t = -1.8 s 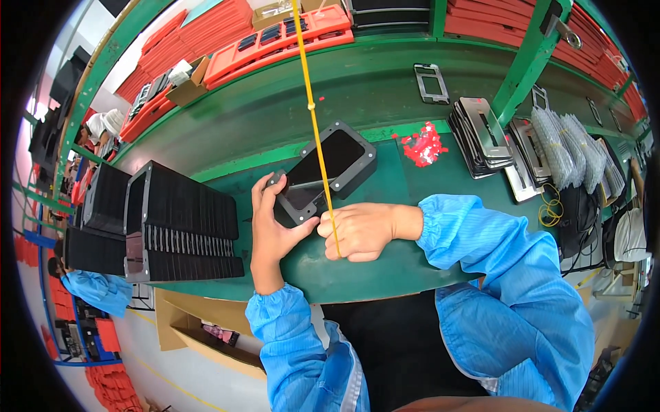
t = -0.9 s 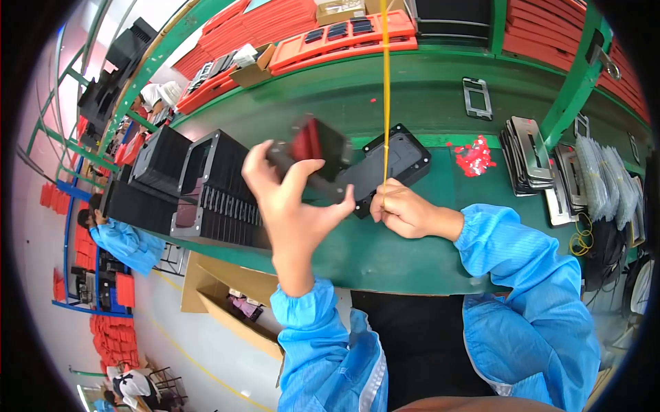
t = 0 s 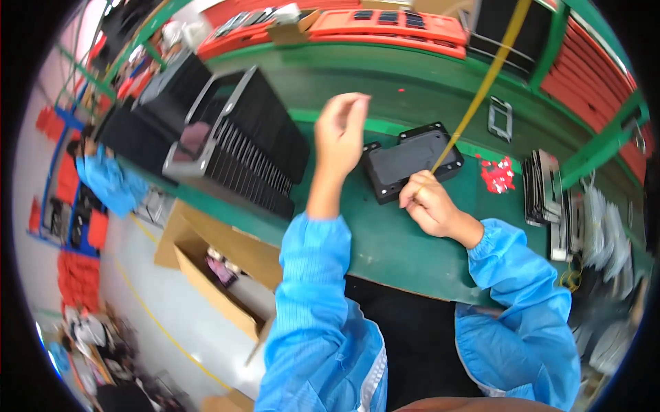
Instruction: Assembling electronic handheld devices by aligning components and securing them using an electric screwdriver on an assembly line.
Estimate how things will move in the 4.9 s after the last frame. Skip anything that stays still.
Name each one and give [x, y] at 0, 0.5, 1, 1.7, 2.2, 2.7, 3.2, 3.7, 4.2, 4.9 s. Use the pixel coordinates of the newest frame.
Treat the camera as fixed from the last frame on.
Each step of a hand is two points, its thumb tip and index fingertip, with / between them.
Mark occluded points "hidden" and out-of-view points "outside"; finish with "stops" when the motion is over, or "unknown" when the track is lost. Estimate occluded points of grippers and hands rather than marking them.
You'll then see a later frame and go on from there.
thin metal tool on yellow cord: [425, 177] [503, 65] [513, 69] [528, 76] stops
silver phone mid-frame: [500, 118] [500, 118] [505, 115] [485, 124] [405, 160] [405, 161] [419, 153] stops
phone screen with silver back: [549, 185] [549, 185] [549, 185] [549, 185] [549, 185] [549, 185] [542, 184] [544, 184] [543, 179] [462, 164]
left hand: [364, 104]/[365, 99] [377, 112]/[393, 123] [381, 110]/[399, 124] [350, 115]/[378, 129] [359, 115]/[379, 123] [388, 159]/[384, 125] [368, 123]/[376, 117] [386, 124]/[380, 100] [470, 190]/[474, 185] [466, 176]/[473, 170]
right hand: [411, 203]/[407, 204] [541, 55]/[514, 32] [514, 103]/[518, 98] [491, 114]/[492, 114] [429, 154]/[439, 152] [432, 168]/[433, 160] [538, 169]/[541, 151] [539, 158]/[543, 132] [538, 159]/[538, 130] [470, 135]/[466, 129]

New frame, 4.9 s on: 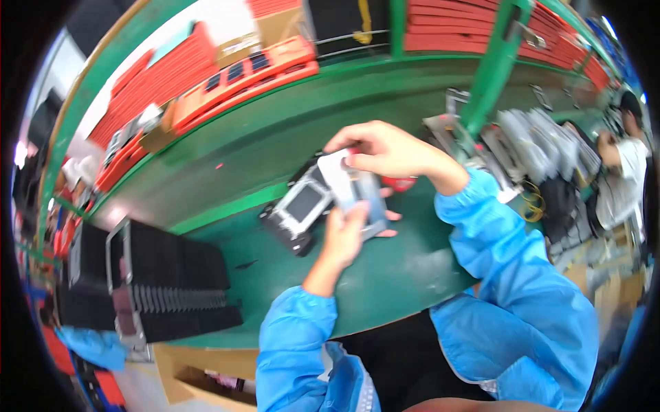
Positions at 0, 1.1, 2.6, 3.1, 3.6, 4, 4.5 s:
black fixture tray: [302, 207] [302, 207] [302, 207] [302, 207] [302, 207] [322, 194] [310, 201]
phone screen with silver back: [354, 193] [367, 200] [305, 189] [314, 189] [313, 192] [316, 190] [307, 198]
left hand: [366, 199]/[372, 183] [371, 208]/[382, 209] [301, 204]/[273, 176] [322, 206]/[290, 173] [321, 212]/[289, 181] [310, 205]/[279, 179] [285, 233]/[269, 205]
right hand: [346, 158]/[341, 154] [360, 133]/[364, 125] [336, 151]/[319, 139] [335, 168]/[321, 144] [337, 177]/[321, 145] [340, 177]/[319, 149] [339, 183]/[316, 167]

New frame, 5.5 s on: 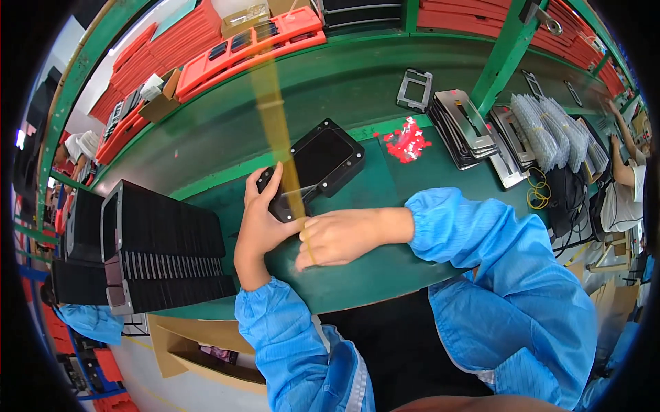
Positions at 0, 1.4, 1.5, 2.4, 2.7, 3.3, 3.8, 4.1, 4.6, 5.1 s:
black fixture tray: [311, 167] [270, 181] [245, 192] [110, 284] stops
thin metal tool on yellow cord: [304, 218] [318, 186] [316, 189] [311, 204] [370, 40] [366, 21] stops
silver phone mid-frame: [415, 90] [415, 90] [415, 90] [415, 90] [415, 90] [368, 98] [312, 133] [306, 175] [314, 169] [314, 169]
phone screen with silver back: [315, 161] [272, 175] [245, 183] [109, 281] stops
left hand: [304, 223]/[282, 164] [288, 201]/[254, 176] [286, 215]/[246, 184] [121, 321]/[88, 322] [286, 166]/[273, 151] [246, 159]/[269, 153] [237, 159]/[258, 152] [282, 173]/[269, 153] [290, 173]/[265, 148] [314, 209]/[350, 188]
right hand: [312, 270]/[303, 269] [309, 215]/[305, 213] [309, 218]/[305, 215] [304, 214]/[300, 211] [395, 30]/[343, 36] [378, 91]/[377, 85] [337, 121]/[345, 119] [323, 162]/[331, 155] [399, 97]/[400, 82] [439, 108]/[439, 82]

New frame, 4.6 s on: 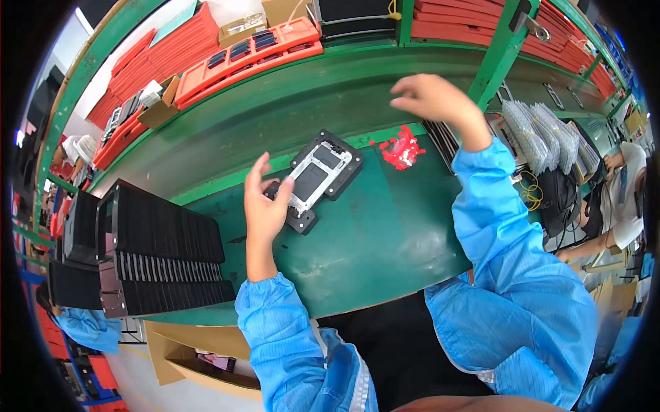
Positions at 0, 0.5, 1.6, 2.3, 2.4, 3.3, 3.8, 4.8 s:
black fixture tray: [313, 179] [313, 179] [313, 179] [313, 179] [313, 179] [313, 179] [313, 179] [334, 168]
phone screen with silver back: [454, 127] [450, 127] [349, 184] [305, 168] [306, 164] [311, 171] [325, 165] [319, 169]
left hand: [291, 180]/[267, 155] [317, 212]/[351, 193] [351, 191]/[363, 178] [263, 182]/[308, 152] [269, 177]/[309, 151] [310, 191]/[269, 149] [323, 184]/[293, 141] [320, 190]/[287, 149]
right hand: [396, 106]/[397, 92] [435, 116]/[434, 91] [352, 154]/[344, 152] [367, 155]/[369, 154] [343, 162]/[334, 162] [348, 134]/[329, 118] [334, 146]/[323, 126] [331, 156]/[321, 135]

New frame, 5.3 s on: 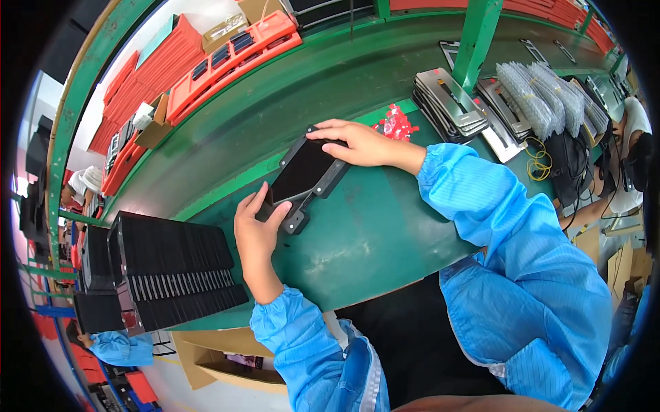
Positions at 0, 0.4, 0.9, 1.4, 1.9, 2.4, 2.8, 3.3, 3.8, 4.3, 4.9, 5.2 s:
black fixture tray: [302, 175] [300, 176] [284, 191] [290, 186] [292, 188] [298, 180] [295, 179] [276, 183] [111, 291] [121, 302] [127, 309] [127, 309]
thin metal tool on yellow cord: [352, 15] [352, 15] [283, 165] [333, 206] [322, 190] [328, 201] [320, 208] [307, 200] [305, 219] [310, 213] [315, 203] [317, 205]
phone screen with silver back: [302, 170] [300, 169] [304, 170] [309, 164] [308, 166] [311, 161] [304, 172] [276, 177] [107, 284] [120, 298] stops
left hand: [285, 205]/[266, 185] [308, 222]/[271, 178] [314, 212]/[275, 177] [313, 213]/[280, 172] [316, 213]/[283, 174] [318, 210]/[283, 172] [312, 220]/[279, 179] [285, 212]/[257, 190] [143, 312]/[109, 318] [133, 308]/[109, 311] [307, 262]/[271, 258] unknown
right hand: [326, 149]/[310, 137] [378, 34]/[362, 33] [284, 166]/[305, 184] [331, 252]/[345, 229] [312, 206]/[335, 206] [326, 225]/[329, 224] [310, 224]/[309, 230] [299, 217]/[302, 228] [298, 234]/[301, 239] [306, 230]/[307, 234] [309, 222]/[315, 222] [311, 219]/[317, 219]

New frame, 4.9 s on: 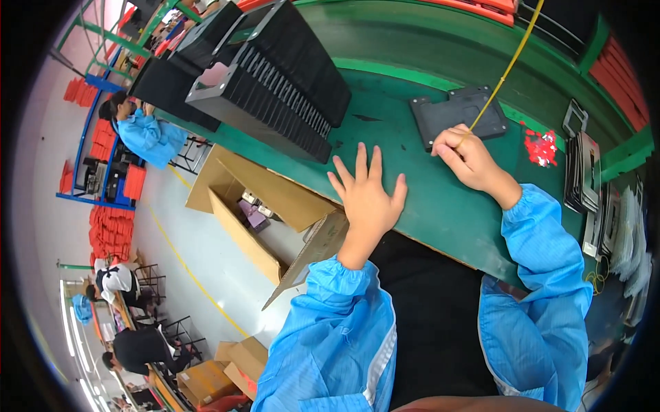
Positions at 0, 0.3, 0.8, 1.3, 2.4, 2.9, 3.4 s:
thin metal tool on yellow cord: [459, 139] [457, 142] [463, 136] [601, 111] [568, 42] stops
right hand: [438, 149]/[440, 153] [440, 148]/[442, 153] [448, 132]/[446, 145] [624, 100]/[597, 90] [489, 114]/[482, 88] [489, 115]/[482, 91] [488, 117]/[480, 95]

